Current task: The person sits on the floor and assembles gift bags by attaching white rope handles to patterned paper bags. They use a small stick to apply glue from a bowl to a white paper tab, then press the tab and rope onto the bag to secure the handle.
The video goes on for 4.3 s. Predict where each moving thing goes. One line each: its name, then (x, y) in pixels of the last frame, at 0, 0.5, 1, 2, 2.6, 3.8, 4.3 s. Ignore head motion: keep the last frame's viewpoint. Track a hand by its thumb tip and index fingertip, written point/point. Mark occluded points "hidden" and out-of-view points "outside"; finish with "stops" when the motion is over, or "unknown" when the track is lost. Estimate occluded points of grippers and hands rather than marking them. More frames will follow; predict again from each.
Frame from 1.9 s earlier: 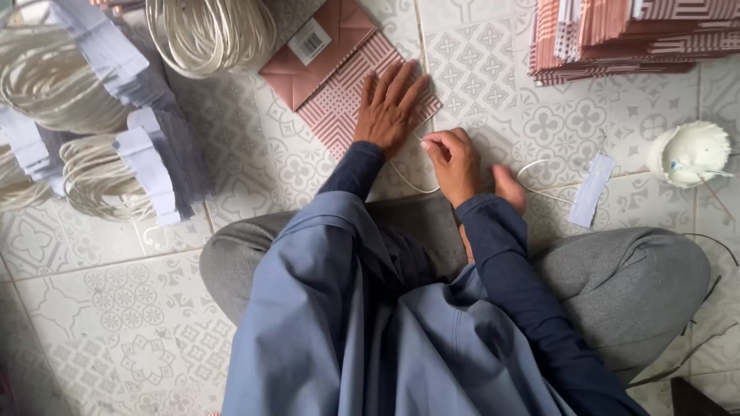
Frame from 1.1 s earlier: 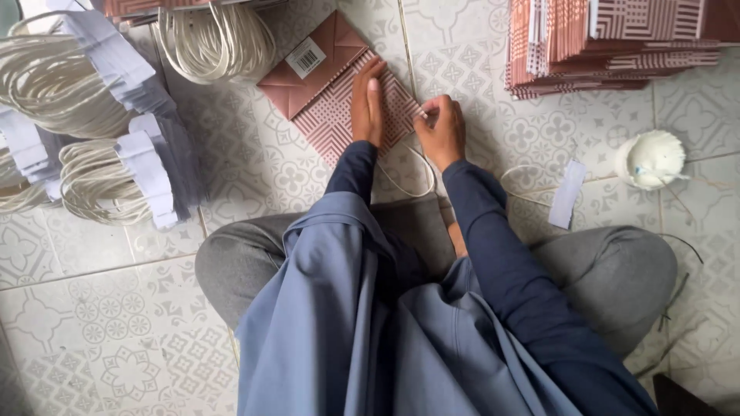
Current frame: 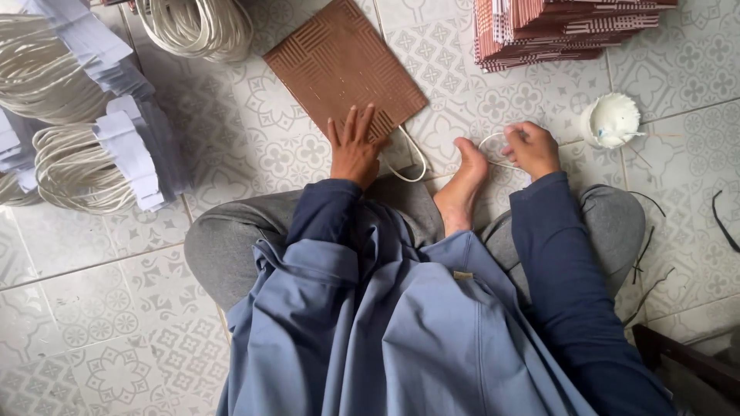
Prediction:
white rope handle with paper tab: (511, 150) (525, 102) (438, 155) (409, 136) (411, 138) stops
left hand: (372, 159)/(387, 141) (372, 143)/(385, 113) (373, 127)/(378, 107) (371, 126)/(378, 104) (376, 128)/(381, 106) (405, 87)/(399, 56) (407, 83)/(401, 53)
right hand: (505, 130)/(504, 131) (545, 121)/(552, 117) (458, 152)/(454, 140) (426, 128)/(422, 120) (430, 130)/(424, 121) (426, 127)/(423, 124) (422, 135)/(424, 122)

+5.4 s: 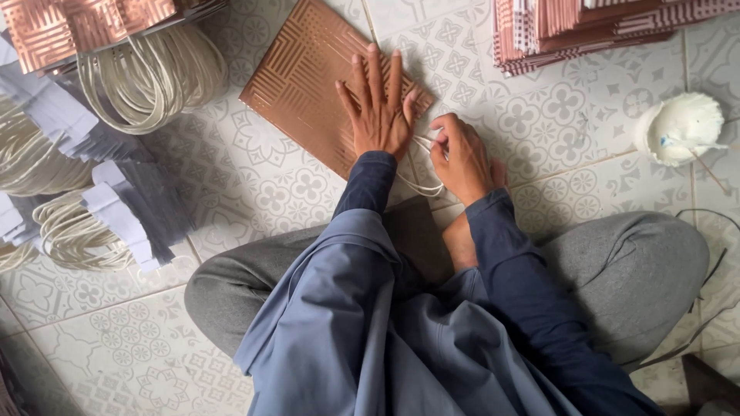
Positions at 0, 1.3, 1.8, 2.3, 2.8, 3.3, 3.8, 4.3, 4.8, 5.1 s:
copper patterned paper bag: (335, 88) (335, 88) (330, 100) (241, 11) outside outside stops
white rope handle with paper tab: (419, 171) (419, 171) (405, 179) (294, 165) (138, 71) (108, 85) stops
copper patterned paper bag with barcode: hidden outside outside outside outside outside outside outside outside (350, 95)
left hand: (415, 92)/(396, 54) (404, 71)/(401, 38) (347, 168)/(302, 161) (185, 107)/(148, 78) (88, 42)/(54, 10) outside (554, 9)/outside outside outside (308, 134)/(269, 107)
right hand: (438, 144)/(435, 128) (428, 104)/(428, 81) (409, 110)/(414, 92) (348, 70)/(364, 3) (165, 6)/outside (251, 62)/(238, 9) outside outside outside (396, 49)/outside

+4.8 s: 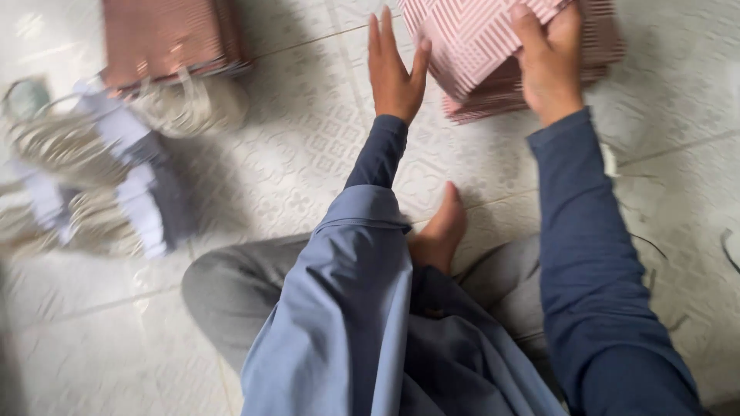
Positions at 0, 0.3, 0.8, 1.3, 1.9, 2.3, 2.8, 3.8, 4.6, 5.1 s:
copper patterned paper bag with barcode: (480, 35) (332, 117) (308, 169) (318, 161) stops
white rope handle with paper tab: hidden hidden hidden (119, 221) (111, 220) (99, 217) (97, 220) (122, 192) (456, 164) (460, 156)
white rope handle with paper tab: hidden hidden hidden hidden hidden hidden hidden (138, 213) (453, 182) (460, 179)
left hand: (427, 42)/(385, 9) (302, 147)/(276, 130) (297, 202)/(274, 198) (102, 243)/(83, 239) (76, 249)/(49, 242) (62, 249)/(42, 246) (48, 246)/(35, 249) (83, 228)/(91, 234) (418, 164)/(409, 152) (447, 186)/(451, 177)
right hand: (518, 5)/outside (367, 89)/(358, 55) (299, 132)/(286, 112) (158, 231)/(159, 205) (152, 231)/(145, 195) (150, 229)/(140, 196) (154, 229)/(140, 203) (162, 212)/(155, 180) (602, 187)/(612, 170) (643, 176)/(643, 165)

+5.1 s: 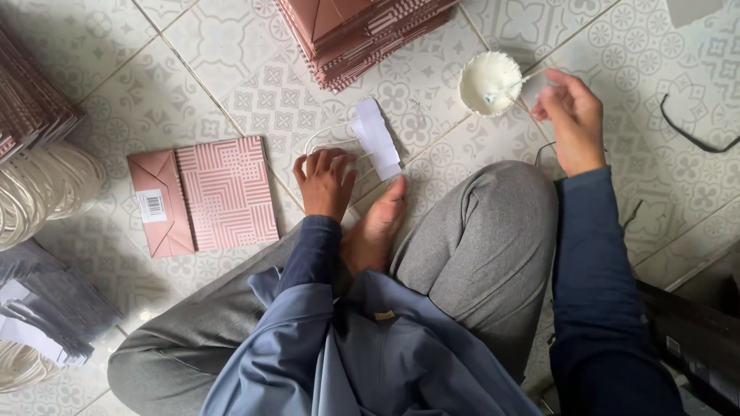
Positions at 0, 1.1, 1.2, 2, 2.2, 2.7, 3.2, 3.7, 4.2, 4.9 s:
white rope handle with paper tab: (349, 134) (349, 126) (351, 127) (351, 127) (351, 127) (351, 127) (355, 130) (279, 111) (271, 108) (271, 108)
white rope handle with paper tab: (361, 158) (377, 168) (377, 168) (377, 168) (377, 168) (377, 168) (377, 168) (377, 168) (378, 171) (369, 154)
small glue stick: (517, 84) (457, 82) (407, 101) (345, 104) (341, 105) (368, 118) (373, 123) (388, 117) (387, 150) (365, 134)
left hand: (352, 170)/(351, 159) (360, 153)/(328, 122) (364, 154)/(330, 123) (363, 156)/(334, 127) (362, 158)/(334, 127) (363, 158)/(336, 127) (365, 157)/(336, 130) (298, 127)/(256, 107) (381, 187)/(367, 160) (382, 188)/(350, 149)
right hand: (546, 89)/(546, 74) (487, 74)/(500, 68) (422, 89)/(430, 87) (351, 88)/(356, 90) (357, 97)/(355, 104) (367, 107)/(367, 108) (385, 115)/(386, 114) (416, 94)/(427, 93) (382, 125)/(385, 118) (387, 138)/(382, 139)

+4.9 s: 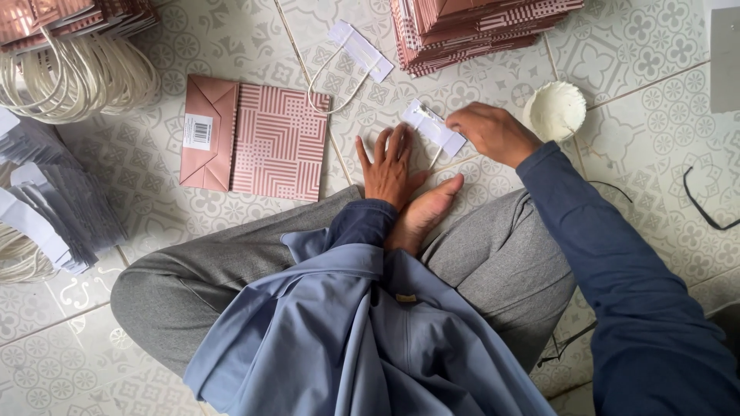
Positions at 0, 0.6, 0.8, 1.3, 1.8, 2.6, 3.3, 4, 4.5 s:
small glue stick: (434, 117) (466, 148) (471, 147) (461, 141) (457, 140) (465, 139) (467, 146) (475, 143) (437, 118)
right hand: (454, 127)/(448, 126) (498, 155)/(492, 152) (505, 153)/(499, 150) (489, 140)/(481, 139) (486, 142)/(478, 141) (496, 151)/(488, 143) (500, 152)/(490, 153) (506, 149)/(501, 147) (462, 124)/(464, 126)

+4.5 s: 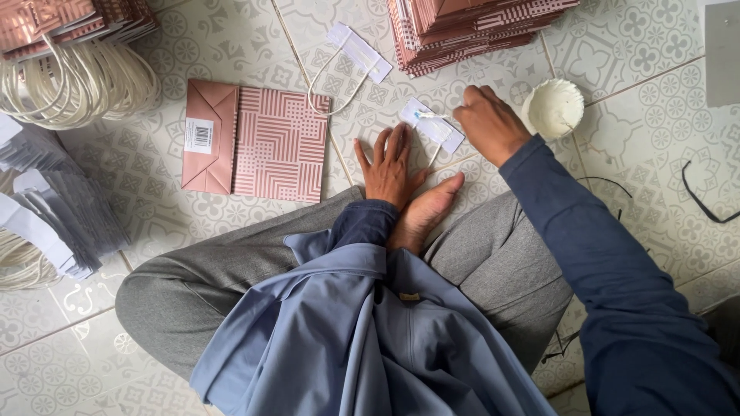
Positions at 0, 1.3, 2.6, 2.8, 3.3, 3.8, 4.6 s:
copper patterned paper bag with barcode: (256, 141) (256, 141) (238, 129) (238, 127) (226, 123) (232, 125) (234, 124)
white rope handle with paper tab: (422, 138) (420, 129) (336, 163) (331, 148) (324, 145) (319, 150) (318, 153)
small glue stick: (437, 116) (583, 119) (540, 105) stops
left hand: (423, 172)/(407, 128) (424, 156)/(400, 124) (295, 157)/(290, 154) (291, 154)/(289, 151) (276, 149)/(278, 147) (283, 151)/(285, 151) (291, 157)/(290, 156)
right hand: (462, 121)/(464, 123) (626, 116)/(629, 107) (347, 149)/(341, 142) (342, 131)/(335, 125) (336, 131)/(332, 124) (330, 129)/(324, 127) (332, 123)/(323, 130)

